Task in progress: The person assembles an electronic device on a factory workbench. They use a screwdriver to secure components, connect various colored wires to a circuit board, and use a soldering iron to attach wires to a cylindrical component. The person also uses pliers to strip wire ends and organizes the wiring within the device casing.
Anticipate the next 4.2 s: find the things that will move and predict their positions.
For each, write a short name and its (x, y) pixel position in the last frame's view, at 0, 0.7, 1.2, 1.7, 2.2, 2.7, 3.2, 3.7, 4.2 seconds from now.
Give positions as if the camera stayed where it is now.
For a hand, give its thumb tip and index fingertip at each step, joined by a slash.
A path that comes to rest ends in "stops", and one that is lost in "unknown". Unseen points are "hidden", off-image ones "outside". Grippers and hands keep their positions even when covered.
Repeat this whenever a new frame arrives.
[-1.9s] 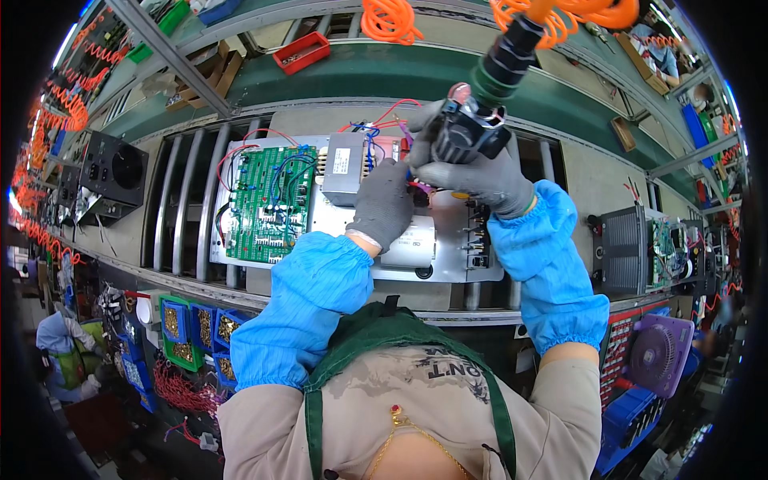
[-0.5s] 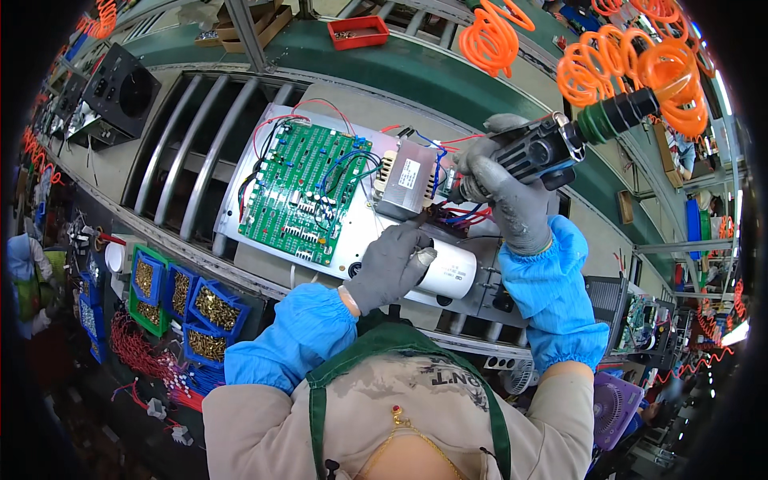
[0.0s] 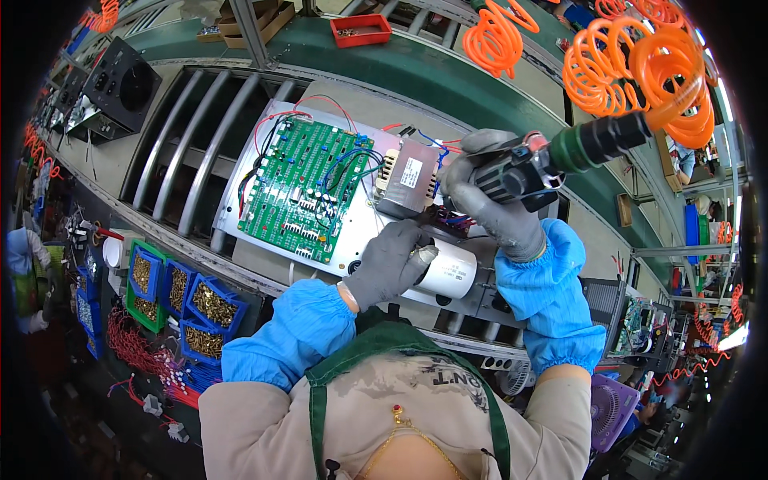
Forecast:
pneumatic screwdriver: (526, 172) (536, 163) (529, 204) (529, 185) (521, 179) (517, 181) (522, 181) (572, 255) (564, 263)
left hand: (432, 254)/(425, 240) (420, 236)/(410, 230) (424, 235)/(410, 233) (421, 235)/(412, 231) (420, 238)/(412, 236) (410, 240)/(398, 232) (409, 243)/(401, 237) stops
right hand: (461, 192)/(468, 140) (477, 187)/(481, 136) (462, 232)/(460, 180) (469, 213)/(472, 163) (463, 209)/(471, 170) (458, 207)/(473, 175) (466, 199)/(472, 158) (533, 225)/(568, 201) (539, 231)/(573, 218)

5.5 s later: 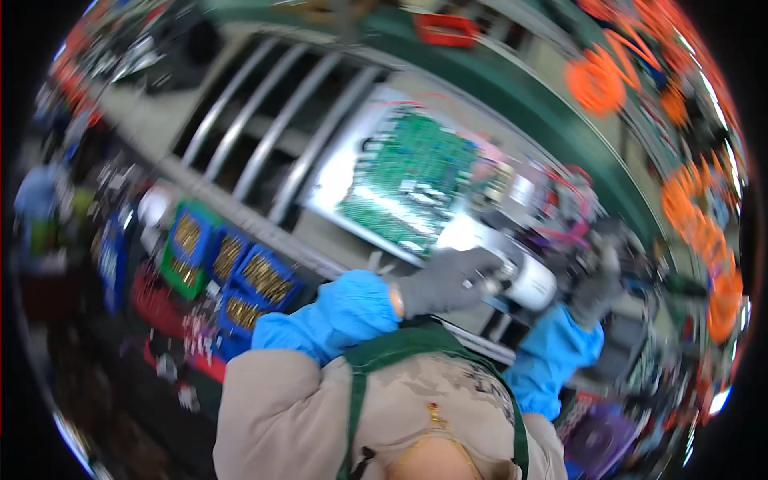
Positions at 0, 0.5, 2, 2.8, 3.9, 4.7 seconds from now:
pneumatic screwdriver: (630, 264) (636, 266) (634, 275) (647, 348) (652, 342) (651, 338)
brass screw: hidden hidden hidden (250, 233) (528, 271) (540, 282)
left hand: (491, 284)/(493, 267) (239, 239)/(237, 235) (239, 248)/(235, 245) (242, 235)/(246, 222) (523, 270)/(528, 258) (537, 279)/(541, 274)
right hand: (603, 243)/(606, 244) (627, 244)/(626, 240) (637, 250)/(639, 239) (681, 364)/(672, 361) (673, 357)/(693, 325) (663, 349)/(682, 318)

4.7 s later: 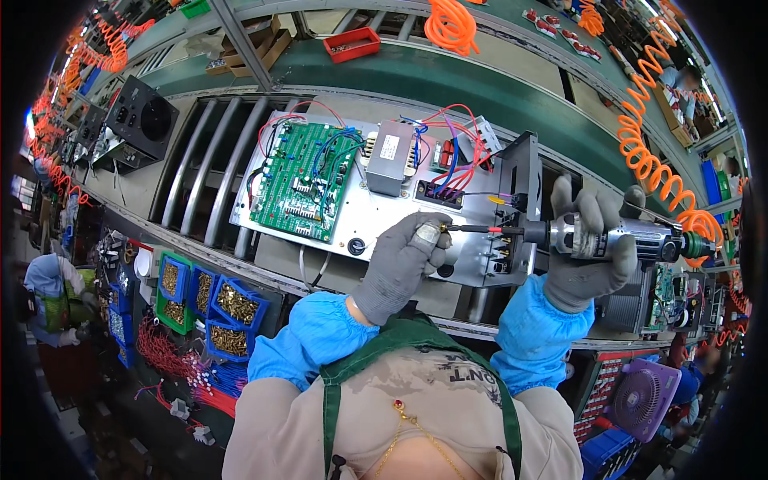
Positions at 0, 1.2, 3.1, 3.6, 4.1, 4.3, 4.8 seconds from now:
pneumatic screwdriver: (606, 239) hidden (614, 230) (597, 211) (585, 208) stops
brass screw: (443, 227) hidden (541, 178) (523, 165) (505, 166) stops
left hand: (432, 224)/(446, 220) (491, 159)/(476, 134) (491, 197)/(492, 147) (501, 182)/(491, 151) (494, 196)/(490, 150) (488, 197)/(479, 156) (483, 198)/(481, 155)

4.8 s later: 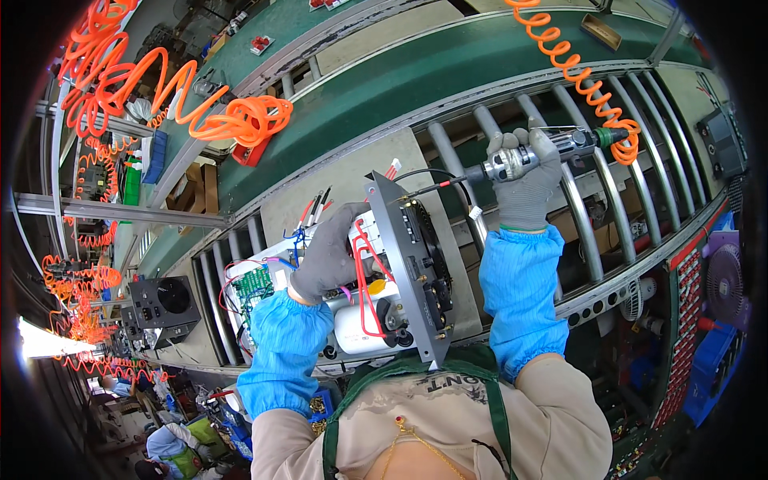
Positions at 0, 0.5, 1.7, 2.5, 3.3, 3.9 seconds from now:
pneumatic screwdriver: (534, 156) (526, 141) (606, 203) (585, 224) (584, 207) (554, 199)
brass screw: hidden hidden hidden (404, 274) (409, 260) (415, 239)
left hand: (388, 266)/(372, 208) (390, 267)/(375, 207) (302, 322)/(300, 313) (401, 288)/(397, 261) (385, 279)/(391, 236) (380, 254)/(365, 200)
right hand: (537, 134)/(533, 122) (523, 121)/(523, 113) (636, 184)/(626, 155) (623, 207)/(611, 157) (616, 190)/(606, 153) (561, 180)/(557, 165)

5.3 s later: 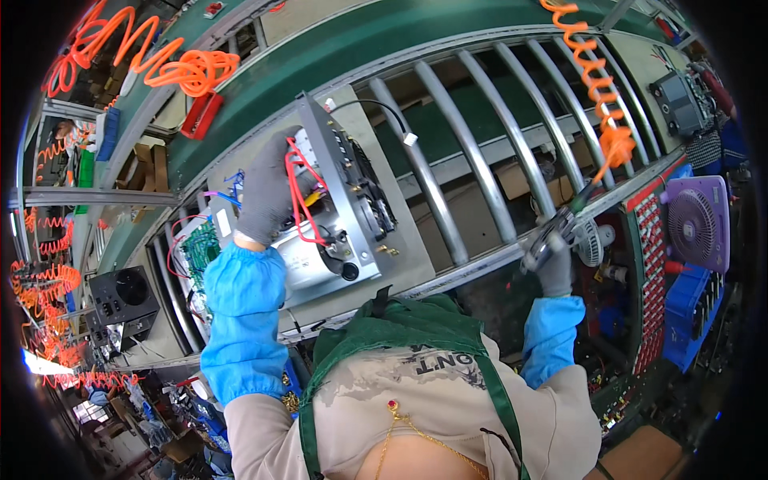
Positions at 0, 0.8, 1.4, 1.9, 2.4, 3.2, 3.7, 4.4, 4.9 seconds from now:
pneumatic screwdriver: (550, 234) (532, 271) hidden hidden hidden hidden hidden hidden hidden
small bunch of brass screws: hidden hidden hidden hidden hidden (261, 375) (263, 373) (236, 369) (239, 353)
red and blue wire pair: hidden hidden hidden hidden (315, 424) (326, 437) (324, 440) (295, 447) (268, 452)
left hand: (317, 171)/(302, 132) (290, 173)/(273, 140) (284, 368)/(283, 365) (304, 404)/(301, 408) (319, 425)/(320, 426) (328, 434)/(330, 437) (323, 436)/(322, 443) (309, 419)/(314, 424) (265, 441)/(271, 440)
right hand: (551, 232)/(543, 222) (513, 262)/(515, 248) (462, 258)/(466, 254) (282, 360)/(275, 365) (279, 372)/(279, 370) (262, 377)/(262, 373) (257, 371)/(261, 370) (230, 366)/(236, 368) (236, 345)/(236, 350)

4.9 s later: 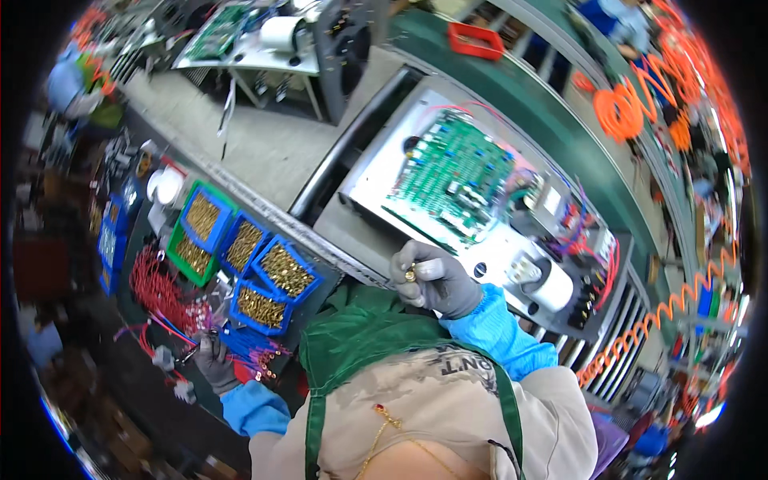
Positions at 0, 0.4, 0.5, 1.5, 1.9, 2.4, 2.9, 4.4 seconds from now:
small bunch of brass screws: (410, 274) (480, 312) (492, 318) hidden hidden hidden (536, 310) (566, 304)
red and blue wire pair: (198, 348) (459, 287) (488, 273) (530, 234) (533, 242) (533, 235) (545, 265) (545, 300)
left hand: (206, 334)/(213, 337) (436, 308)/(427, 290) (475, 287)/(466, 271) (510, 235)/(517, 224) (501, 248)/(514, 233) (511, 264)/(526, 226) (539, 277)/(547, 260) (541, 315)/(544, 305)
right hand: (423, 267)/(407, 266) (487, 306)/(473, 300) (500, 316)/(488, 307) (490, 285)/(496, 259) (488, 299)/(490, 281) (489, 292)/(480, 274) (539, 314)/(538, 295) (562, 312)/(570, 301)

